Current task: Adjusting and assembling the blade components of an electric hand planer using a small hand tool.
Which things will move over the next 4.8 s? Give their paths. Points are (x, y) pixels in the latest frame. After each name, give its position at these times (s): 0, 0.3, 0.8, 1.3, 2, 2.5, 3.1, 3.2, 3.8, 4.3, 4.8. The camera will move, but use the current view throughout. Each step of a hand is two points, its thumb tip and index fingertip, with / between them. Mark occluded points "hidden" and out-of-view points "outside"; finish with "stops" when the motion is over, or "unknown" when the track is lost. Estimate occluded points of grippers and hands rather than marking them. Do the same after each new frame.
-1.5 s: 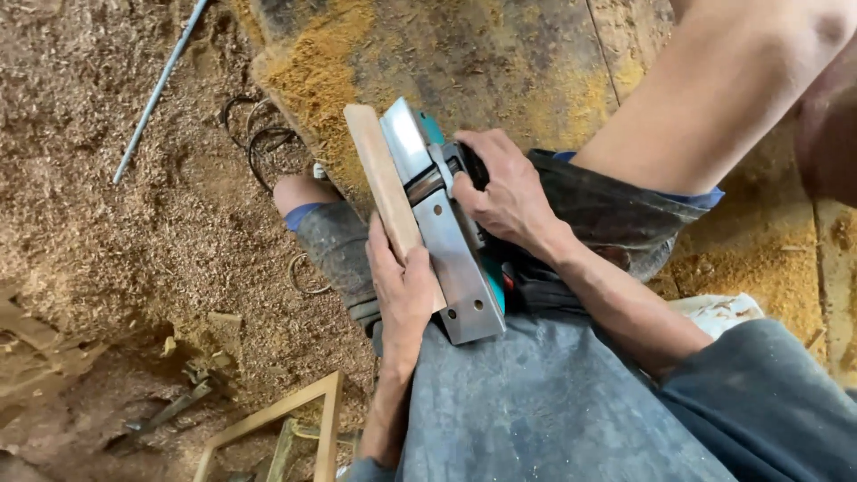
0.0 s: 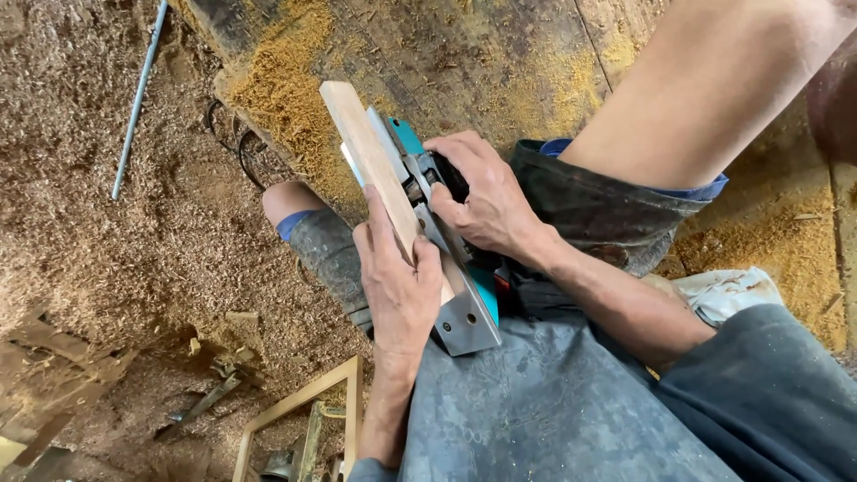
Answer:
teal and silver electric hand planer: (434, 234) (434, 234) (432, 233) (433, 234) (431, 233) (429, 234) (424, 231) (425, 232) (429, 230) (424, 228) (440, 216)
light wooden strip: (386, 191) (386, 191) (382, 191) (383, 192) (371, 201) (365, 198) (377, 182) (378, 184) (380, 181) (285, 3) outside
left hand: (423, 243)/(371, 185) (423, 243)/(372, 186) (421, 242)/(368, 184) (419, 245)/(368, 187) (400, 249)/(352, 195) (398, 247)/(349, 191) (415, 235)/(360, 177) (416, 236)/(363, 178) (408, 232)/(362, 173) (289, 83)/(234, 48) (399, 217)/(390, 187)
right hand: (432, 185)/(420, 142) (428, 180)/(420, 144) (428, 185)/(419, 144) (427, 175)/(420, 144) (436, 185)/(420, 144) (432, 182)/(419, 145) (430, 184)/(417, 143) (426, 178)/(419, 144) (421, 170)/(425, 146) (460, 152)/(444, 151) (439, 141)/(458, 143)

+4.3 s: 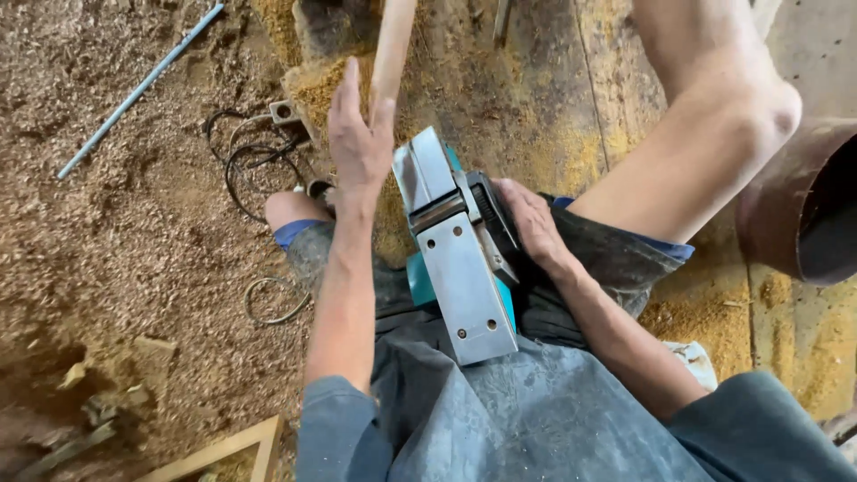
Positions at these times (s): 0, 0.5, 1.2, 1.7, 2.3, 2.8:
teal and silver electric hand planer: (454, 246) (466, 242) (460, 238) (470, 235) stops
left hand: (386, 98)/(354, 59) (437, 230)/(423, 211) (420, 232)/(429, 225) (433, 239)/(422, 228) (441, 238)/(435, 222) (440, 236)/(439, 219)
right hand: (506, 187)/(486, 188) (492, 174)/(492, 189) (504, 195)/(493, 177) (481, 182)/(488, 173) (488, 195)/(484, 167) (490, 196)/(482, 168)

